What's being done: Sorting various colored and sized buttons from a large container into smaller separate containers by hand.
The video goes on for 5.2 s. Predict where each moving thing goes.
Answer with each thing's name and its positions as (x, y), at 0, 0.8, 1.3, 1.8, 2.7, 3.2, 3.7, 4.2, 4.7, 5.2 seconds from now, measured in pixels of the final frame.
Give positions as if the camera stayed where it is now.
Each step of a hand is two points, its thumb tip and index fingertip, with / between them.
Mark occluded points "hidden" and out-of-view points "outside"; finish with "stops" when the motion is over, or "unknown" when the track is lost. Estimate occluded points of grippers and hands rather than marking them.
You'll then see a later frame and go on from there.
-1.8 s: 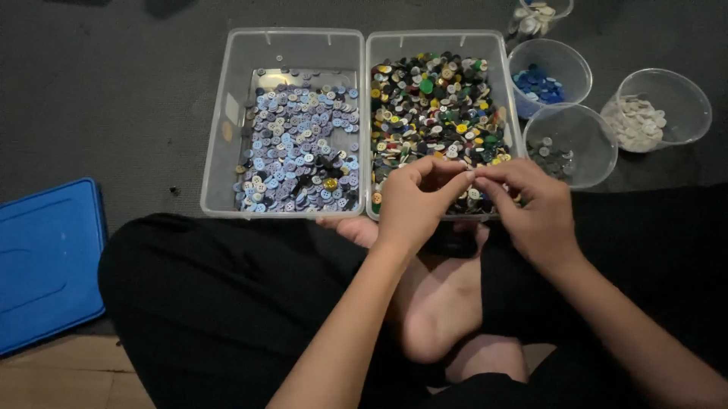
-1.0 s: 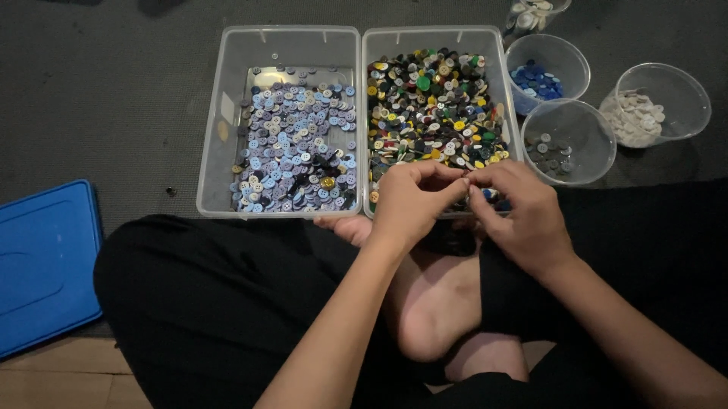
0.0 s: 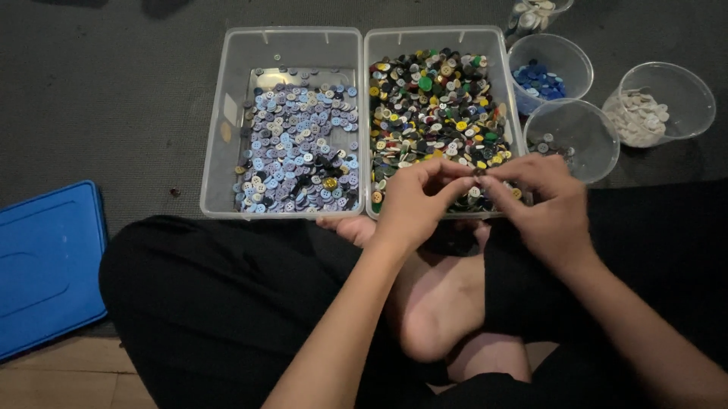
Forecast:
left hand: (468, 185)/(471, 178) (407, 163)/(414, 144) (410, 156)/(418, 152) (429, 187)/(422, 166) (368, 152)/(377, 121) (379, 167)/(373, 160) (401, 151)/(393, 163) (445, 173)/(442, 177) (376, 182)/(374, 159) (394, 166)/(388, 167)
right hand: (489, 190)/(492, 178) (492, 176)/(501, 155) (451, 169)/(456, 161) (563, 131)/(568, 123) (490, 154)/(489, 131) (481, 162)/(464, 145) (477, 160)/(466, 146) (465, 169)/(464, 169) (523, 147)/(526, 122) (510, 151)/(502, 133)

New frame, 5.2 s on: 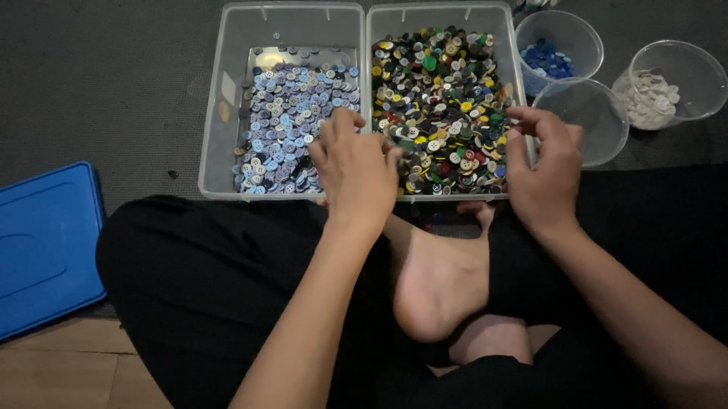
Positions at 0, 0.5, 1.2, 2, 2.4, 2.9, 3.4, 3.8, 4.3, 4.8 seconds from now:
dark gray button: hidden (465, 146) (474, 144) (474, 151) (478, 150) (505, 134) hidden hidden hidden hidden
olive gray button: hidden hidden hidden hidden hidden hidden hidden hidden (399, 135) (443, 139)
left hand: (396, 150)/(389, 152) (453, 142)/(452, 160) (465, 142)/(467, 150) (471, 155)/(466, 160) (476, 154)/(464, 162) (499, 137)/(496, 147) (381, 139)/(380, 135) (379, 158)/(380, 146) (388, 147)/(383, 143) (431, 144)/(432, 150)
right hand: (515, 134)/(507, 116) (467, 151)/(471, 141) (482, 148)/(477, 141) (483, 153)/(478, 169) (486, 149)/(480, 165) (517, 132)/(510, 136) (600, 116)/(612, 105) (621, 117)/(616, 104) (575, 123)/(570, 105) (459, 146)/(453, 135)

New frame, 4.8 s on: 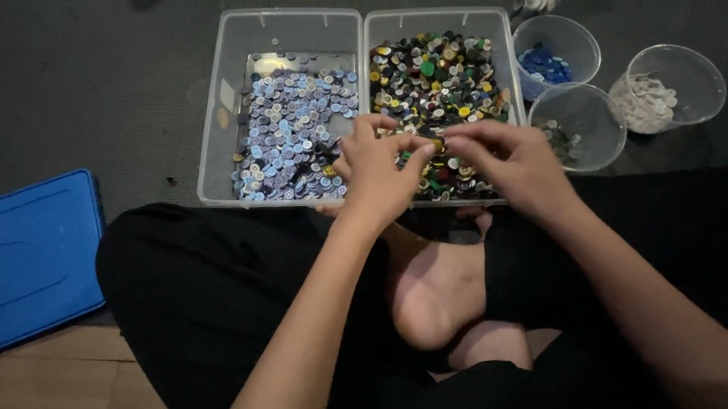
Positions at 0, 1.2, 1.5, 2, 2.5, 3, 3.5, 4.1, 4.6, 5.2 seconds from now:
left hand: (428, 147)/(428, 153) (374, 137)/(372, 141) (400, 126)/(396, 137) (422, 116)/(435, 129) (378, 137)/(381, 129) (408, 127)/(398, 128) (468, 155)/(462, 149) (420, 153)/(422, 137) (419, 160)/(419, 139) (404, 162)/(417, 125)
right hand: (455, 149)/(449, 138) (420, 168)/(417, 161) (449, 139)/(449, 137) (466, 132)/(459, 122) (594, 115)/(583, 102) (535, 118)/(533, 95) (541, 131)/(541, 128) (504, 158)/(505, 140) (593, 118)/(604, 100) (499, 114)/(493, 99)

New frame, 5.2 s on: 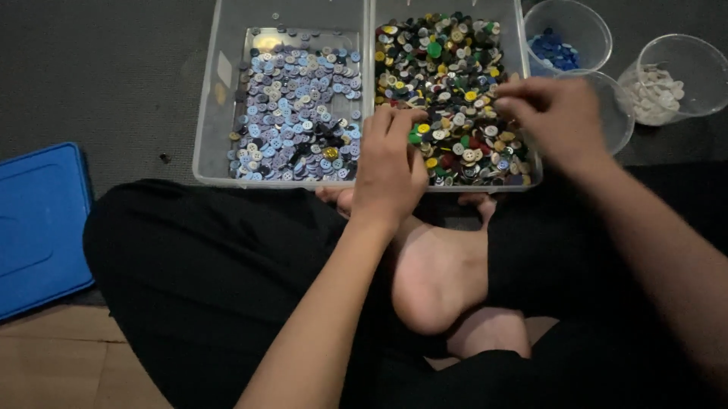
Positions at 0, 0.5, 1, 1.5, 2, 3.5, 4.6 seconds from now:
left hand: (409, 153)/(424, 116) (427, 165)/(430, 161) (420, 157)/(422, 131) (408, 153)/(419, 123) (409, 155)/(424, 142) (445, 153)/(437, 146) (406, 134)/(404, 118)
right hand: (506, 106)/(500, 92) (497, 166)/(480, 155) (498, 142)/(488, 122) (503, 119)/(498, 108) (537, 134)/(532, 114) (572, 121)/(581, 112) (512, 129)/(506, 134)

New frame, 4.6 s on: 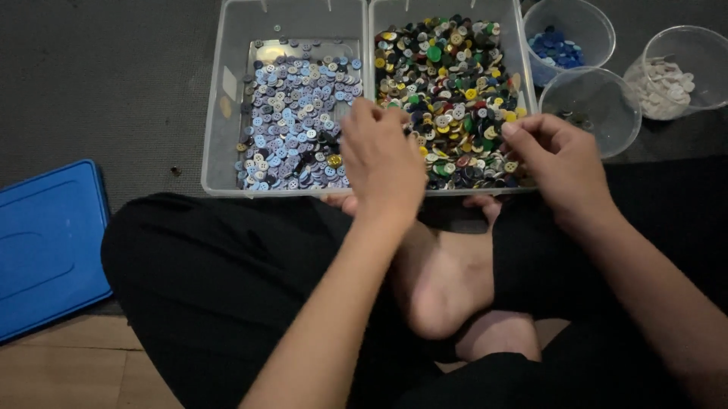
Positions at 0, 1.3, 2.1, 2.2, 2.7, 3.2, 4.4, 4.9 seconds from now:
left hand: (406, 140)/(403, 124) (398, 160)/(399, 146) (430, 155)/(435, 149) (420, 145)/(419, 123) (401, 145)/(416, 126) (438, 179)/(430, 181) (448, 143)/(442, 129) (449, 131)/(445, 136)
right hand: (513, 132)/(507, 137) (628, 118)/(624, 104) (490, 140)/(481, 129) (518, 134)/(500, 113) (503, 151)/(492, 126) (465, 188)/(456, 180) (586, 102)/(576, 118) (519, 126)/(507, 117)

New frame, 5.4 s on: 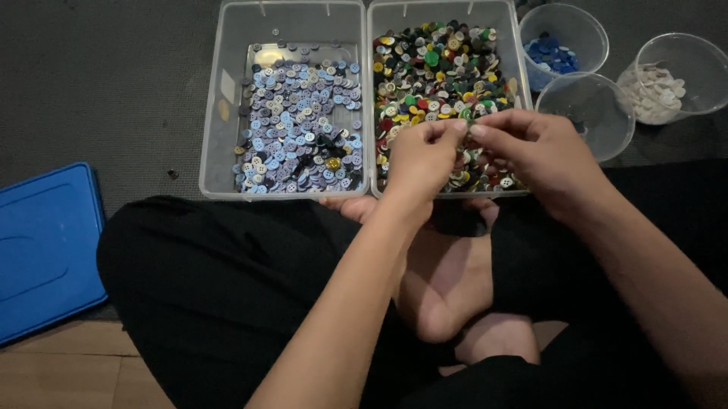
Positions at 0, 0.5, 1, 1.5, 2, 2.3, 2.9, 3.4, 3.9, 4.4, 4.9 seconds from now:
left hand: (460, 128)/(468, 132) (441, 133)/(447, 122) (418, 141)/(412, 124) (439, 122)/(433, 135) (446, 124)/(442, 143) (408, 153)/(405, 132) (416, 160)/(411, 159) (412, 156)/(409, 153) (419, 160)/(412, 154) (440, 184)/(442, 174) (430, 162)/(433, 150)
right hand: (481, 136)/(472, 135) (552, 99)/(539, 99) (521, 130)/(508, 122) (507, 127)/(486, 122) (474, 144)/(460, 136) (494, 158)/(484, 143) (449, 162)/(455, 150) (502, 125)/(492, 143) (518, 116)/(509, 145) (511, 148)/(504, 136) (471, 166)/(470, 154)

